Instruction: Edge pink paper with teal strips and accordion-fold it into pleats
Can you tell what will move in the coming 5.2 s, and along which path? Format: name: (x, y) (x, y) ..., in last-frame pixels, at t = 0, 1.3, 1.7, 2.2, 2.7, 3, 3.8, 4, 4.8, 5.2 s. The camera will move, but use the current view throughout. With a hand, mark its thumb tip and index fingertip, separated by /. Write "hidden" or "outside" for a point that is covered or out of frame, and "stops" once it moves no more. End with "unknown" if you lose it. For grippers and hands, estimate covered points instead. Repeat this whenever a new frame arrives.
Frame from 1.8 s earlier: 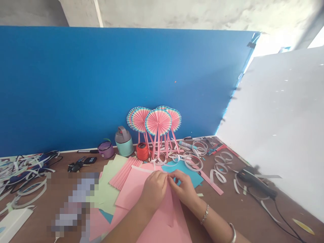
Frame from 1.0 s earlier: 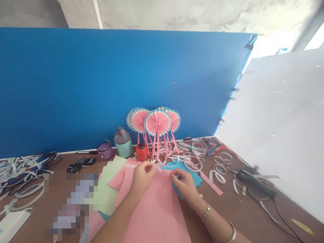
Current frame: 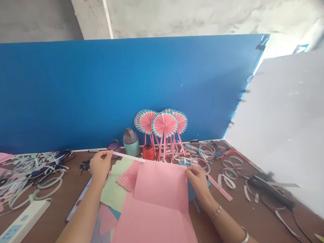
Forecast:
pink paper sheet: (162, 185) (170, 189) (163, 210) (159, 219) (160, 220) (161, 221) (159, 222) (157, 220) (157, 221) (162, 221)
white tape backing strip: (127, 157) (110, 163) stops
left hand: (113, 152)/(112, 154) (151, 172)/(148, 163) (148, 180)/(150, 173) (160, 192)/(165, 188) (160, 194)/(166, 189) (161, 196)/(167, 191) (162, 197)/(166, 193) (160, 193)/(162, 189) (159, 193)/(163, 189) (162, 192)/(159, 195)
right hand: (187, 172)/(188, 176) (193, 169)/(192, 172) (183, 173)/(177, 185) (169, 186)/(165, 184) (170, 187)/(166, 187) (170, 189)/(166, 190) (172, 191)/(164, 191) (172, 193)/(161, 187) (171, 191)/(162, 189) (169, 189)/(161, 185)

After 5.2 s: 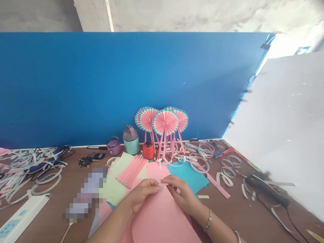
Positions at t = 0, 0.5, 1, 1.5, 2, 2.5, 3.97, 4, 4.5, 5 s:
pink paper sheet: (162, 217) (160, 203) (158, 215) (160, 215) (163, 213) stops
teal paper sheet: (190, 175) (190, 175) (190, 175) (190, 175) (190, 175) (188, 177) (204, 156) (203, 155) (165, 180) (144, 164)
thin teal paper strip: (199, 197) (199, 197) (199, 197) (199, 197) (199, 197) (199, 197) (199, 197) (199, 197) (199, 197) (193, 189)
left hand: (162, 189)/(159, 192) (146, 172)/(144, 175) (130, 198)/(132, 188) (128, 198)/(132, 187) (163, 208)/(169, 208) (169, 219)/(171, 225) (168, 221)/(173, 224) (168, 219)/(172, 219) (156, 190)/(155, 193) (135, 175)/(137, 169)
right hand: (169, 187)/(160, 182) (178, 187)/(173, 184) (176, 186)/(176, 186) (192, 166)/(188, 163) (181, 173)/(177, 169) (185, 174)/(183, 176) (215, 153)/(212, 152) (213, 152)/(209, 152) (185, 167)/(182, 171) (196, 188)/(193, 189)

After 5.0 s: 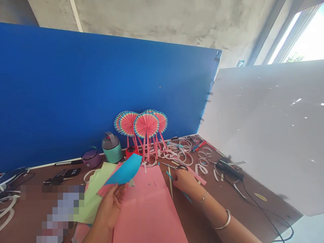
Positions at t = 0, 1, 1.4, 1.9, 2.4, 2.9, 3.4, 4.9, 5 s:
teal paper sheet: (126, 171) (124, 163) (135, 163) (133, 165) (146, 177) (151, 173) (169, 148) (172, 158) (172, 158)
thin teal paper strip: (176, 184) (152, 191) (158, 190) (152, 188) (139, 193) (135, 186) (137, 177) (138, 188) (138, 185)
left hand: (119, 184)/(121, 178) (116, 169)/(110, 160) (132, 176)/(131, 165) (138, 179)/(139, 181) (136, 188)/(133, 194) (131, 186)/(130, 194) (126, 184)/(127, 190) (129, 186)/(130, 193) (127, 185)/(128, 193)
right hand: (179, 182)/(177, 184) (150, 191)/(149, 189) (152, 187)/(149, 184) (150, 190)/(149, 189) (152, 194)/(147, 194) (160, 172)/(160, 162) (177, 155)/(174, 155) (151, 182)/(151, 185) (152, 181)/(152, 185)

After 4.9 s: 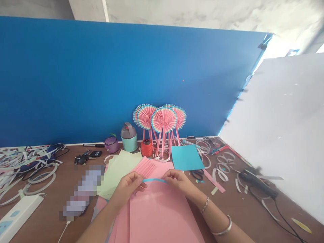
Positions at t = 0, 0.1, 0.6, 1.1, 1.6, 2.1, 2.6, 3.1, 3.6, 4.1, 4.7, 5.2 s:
thin teal paper strip: (154, 180) (154, 177) (153, 177) (149, 192) (149, 195) (148, 195) (148, 191) (150, 193) stops
left hand: (143, 176)/(143, 182) (142, 175)/(141, 182) (141, 176)/(138, 183) (135, 198)/(132, 201) (131, 201)/(129, 202) (130, 199)/(127, 201) (130, 195)/(129, 196) (130, 202)/(130, 202) (128, 203)/(129, 201) (127, 203)/(127, 201) stops
right hand: (164, 177)/(163, 179) (165, 176)/(164, 179) (166, 176)/(166, 180) (167, 187)/(163, 185) (168, 191)/(163, 191) (168, 191)/(163, 192) (169, 191)/(163, 192) (172, 191)/(164, 191) (171, 192)/(164, 186) stops

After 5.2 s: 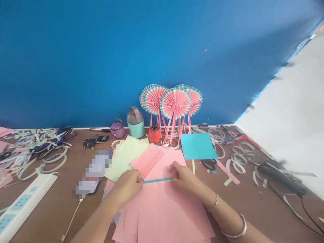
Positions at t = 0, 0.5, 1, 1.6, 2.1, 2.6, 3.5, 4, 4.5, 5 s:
left hand: (134, 185)/(135, 185) (134, 185)/(135, 185) (135, 185)/(135, 185) (135, 185)/(135, 185) (135, 185)/(135, 185) (135, 183)/(135, 185) (135, 185)/(135, 185) (135, 187)/(134, 186) (128, 180)/(126, 181) (140, 213)/(149, 207)

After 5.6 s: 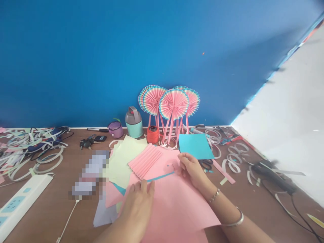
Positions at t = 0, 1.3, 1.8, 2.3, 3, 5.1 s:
teal paper sheet: (195, 146) (195, 146) (195, 146) (195, 146) (192, 147) (151, 138)
thin teal paper strip: (159, 177) (159, 184) stops
left hand: (143, 199)/(151, 185) (144, 196)/(150, 186) (142, 191)/(147, 186) (132, 187)/(132, 178) (170, 191)/(172, 201) (148, 151)/(146, 149)
right hand: (179, 156)/(182, 160) (179, 175)/(178, 175) (175, 180)/(174, 179) (174, 180)/(173, 181) (192, 161)/(189, 158) unknown

